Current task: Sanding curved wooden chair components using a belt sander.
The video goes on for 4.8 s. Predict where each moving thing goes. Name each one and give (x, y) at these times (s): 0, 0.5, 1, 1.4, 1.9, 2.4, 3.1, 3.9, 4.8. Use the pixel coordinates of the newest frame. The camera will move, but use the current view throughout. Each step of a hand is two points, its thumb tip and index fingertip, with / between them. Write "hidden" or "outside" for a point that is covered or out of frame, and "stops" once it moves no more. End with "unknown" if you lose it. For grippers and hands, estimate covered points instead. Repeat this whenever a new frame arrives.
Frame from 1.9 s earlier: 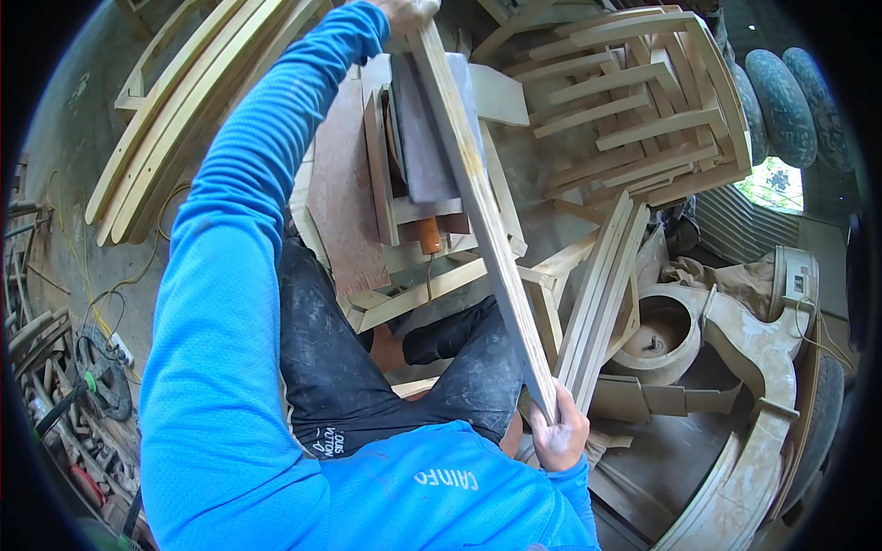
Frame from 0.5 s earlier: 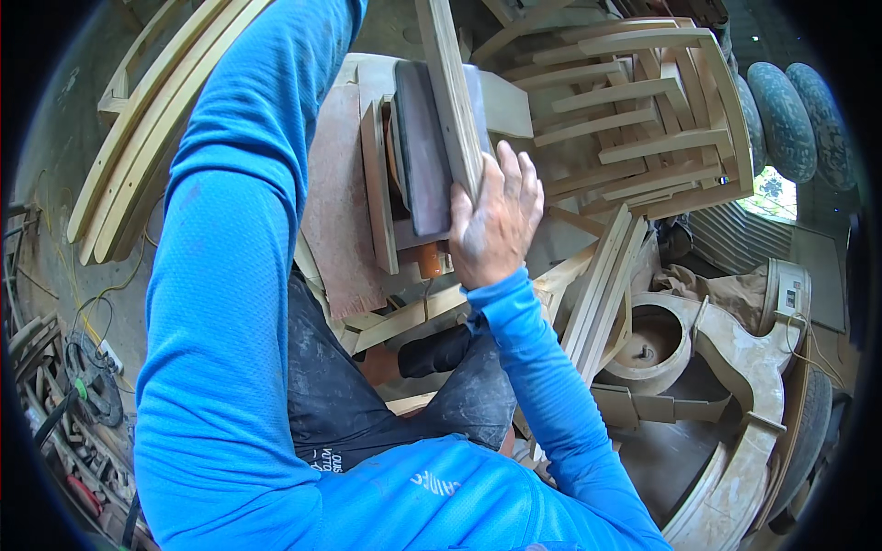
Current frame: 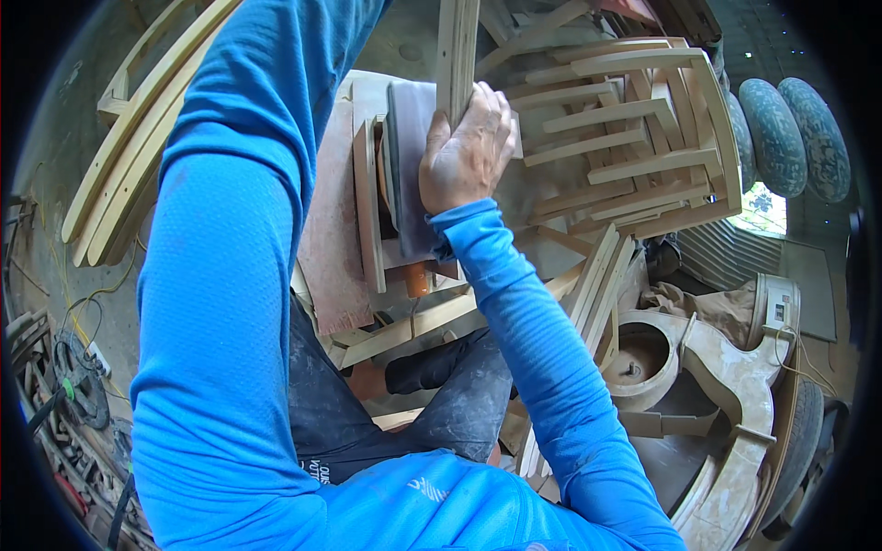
curved wooden chair rail: (459, 28) outside (429, 86) (475, 248) (477, 293) (470, 234) (450, 83) outside (817, 317)
right hand: (438, 124)/(476, 87) (452, 128)/(487, 101) (443, 254)/(470, 230) (497, 403)/(512, 383) (534, 513)/(545, 491) (512, 415)/(529, 381) (466, 236)/(491, 199) (438, 112)/(470, 79) (562, 179)/(574, 149)

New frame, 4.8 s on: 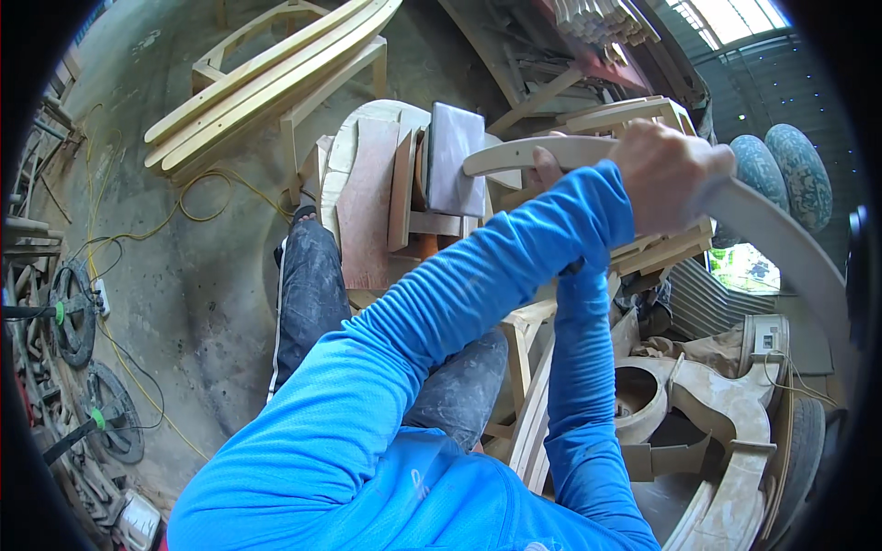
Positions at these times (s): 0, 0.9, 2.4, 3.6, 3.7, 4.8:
curved wooden chair rail: (737, 204) (661, 335) (681, 153) (504, 240) (501, 230) (472, 167)
left hand: (709, 203)/(712, 181) (664, 351)/(681, 328) (616, 154)/(597, 130) (498, 170)/(489, 130) (490, 150)/(480, 112) (443, 75)/(434, 47)
right hand: (537, 156)/(547, 146) (701, 520)/(726, 494) unknown

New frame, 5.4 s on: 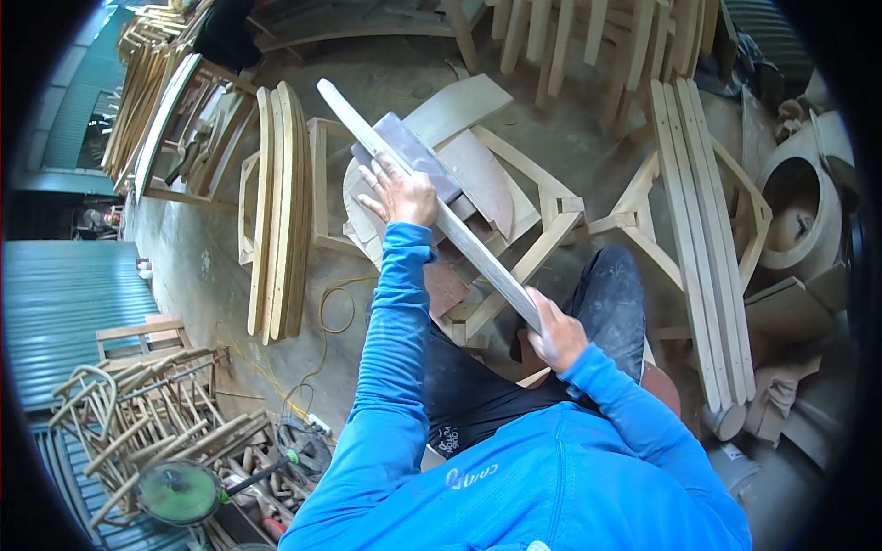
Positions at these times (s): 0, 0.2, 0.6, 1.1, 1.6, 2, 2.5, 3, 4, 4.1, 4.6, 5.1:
curved wooden chair rail: (441, 216) (433, 207) (393, 168) (403, 176) (443, 244) (420, 198) (361, 144) (377, 95) (384, 125) (395, 139) (510, 236) (557, 245)
left hand: (422, 173)/(375, 150) (396, 150)/(354, 131) (339, 103)/(318, 100) (370, 110)/(346, 100) (419, 190)/(373, 164) (381, 134)/(346, 117) (303, 90)/(297, 102) (364, 77)/(369, 73) (375, 104)/(344, 91) (387, 118)/(353, 103) (515, 229)/(438, 191) (546, 253)/(477, 197)
right hand: (532, 329)/(531, 287) (535, 338)/(531, 294) (461, 242)/(448, 196) (493, 280)/(491, 240) (544, 383)/(543, 345) (511, 315)/(504, 276) (406, 212)/(394, 172) (369, 137)/(369, 106) (417, 172)/(413, 137) (440, 197)/(433, 159) (626, 387)/(632, 360) (669, 457)/(686, 437)

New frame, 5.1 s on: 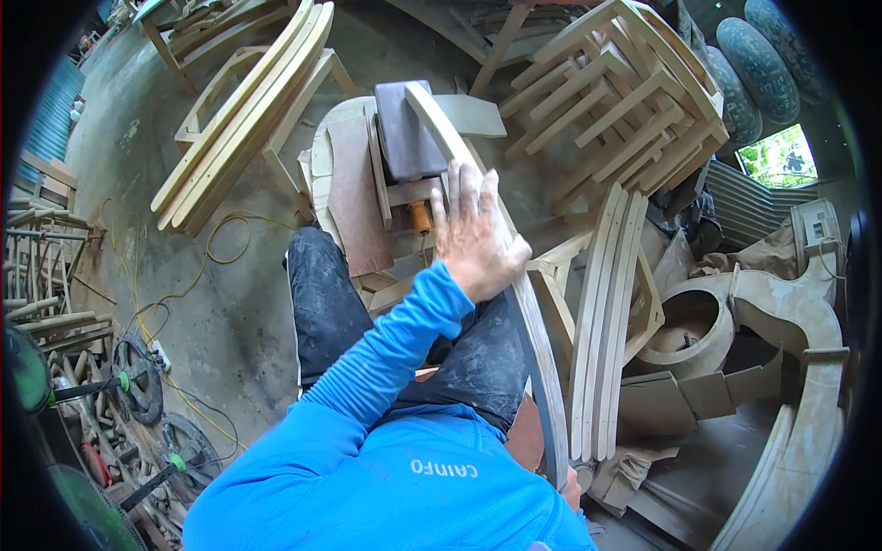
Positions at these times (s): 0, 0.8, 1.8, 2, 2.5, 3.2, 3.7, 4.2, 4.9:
curved wooden chair rail: (507, 248) (444, 139) (425, 99) (416, 138) (446, 245) (426, 248) (414, 243) (396, 267) (491, 236)
left hand: (513, 241)/(484, 172) (417, 64)/(399, 45) (383, 39)/(372, 47) (364, 52)/(378, 58) (301, 154)/(370, 172) (295, 180)/(358, 188) (305, 179)/(360, 185) (282, 215)/(339, 214) (468, 151)/(429, 110)
right hand: (539, 480)/(559, 463) (484, 289)/(492, 251) (497, 213)/(490, 185) (545, 288)/(547, 262) (625, 375)/(639, 364) (620, 380)/(629, 371) (609, 375)/(621, 365) (607, 371)/(617, 361) (538, 396)/(554, 373)

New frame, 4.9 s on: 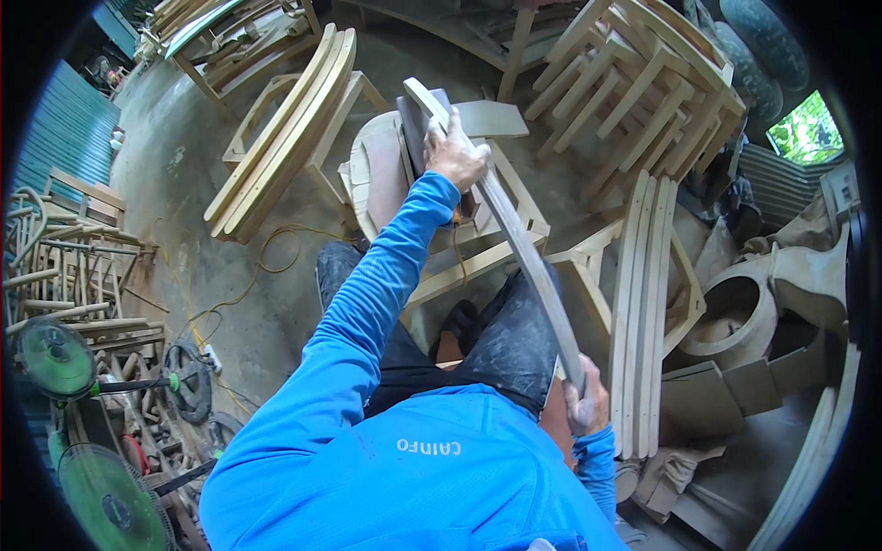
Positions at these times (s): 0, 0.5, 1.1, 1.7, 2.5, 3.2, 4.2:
curved wooden chair rail: (507, 220) (475, 160) (498, 177) (452, 108) (518, 216) (665, 97) (485, 179)
left hand: (479, 145)/(442, 114) (437, 87)/(418, 70) (477, 130)/(454, 103) (414, 58)/(399, 48) (509, 171)/(483, 132) (685, 132)/(651, 45) (450, 102)/(426, 82)
right hand: (566, 379)/(581, 354) (516, 277)/(530, 257) (554, 368)/(571, 345) (489, 198)/(504, 184) (566, 398)/(579, 377) (544, 332)/(609, 293) (537, 345)/(553, 322)

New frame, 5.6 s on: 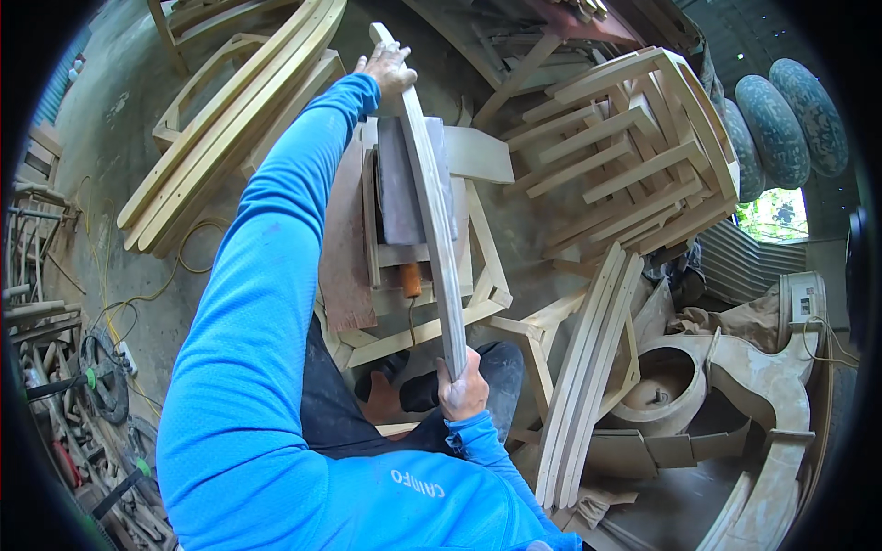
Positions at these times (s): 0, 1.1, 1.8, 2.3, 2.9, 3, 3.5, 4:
curved wooden chair rail: (429, 186) (430, 182) (428, 99) (419, 67) (431, 116) (435, 137) (437, 245) (432, 224)
left hand: (414, 78)/(409, 48) (418, 101)/(404, 64) (403, 74)/(411, 61) (411, 74)/(418, 58) (429, 83)/(410, 53) (435, 104)/(417, 68) (449, 319)/(440, 267) (442, 224)/(423, 173)
right hand: (443, 365)/(465, 350) (434, 317)/(456, 281) (423, 175)/(445, 145) (416, 101)/(437, 83) (432, 184)/(451, 154) (434, 220)/(456, 189) (433, 404)/(448, 382) (429, 402)/(445, 376)

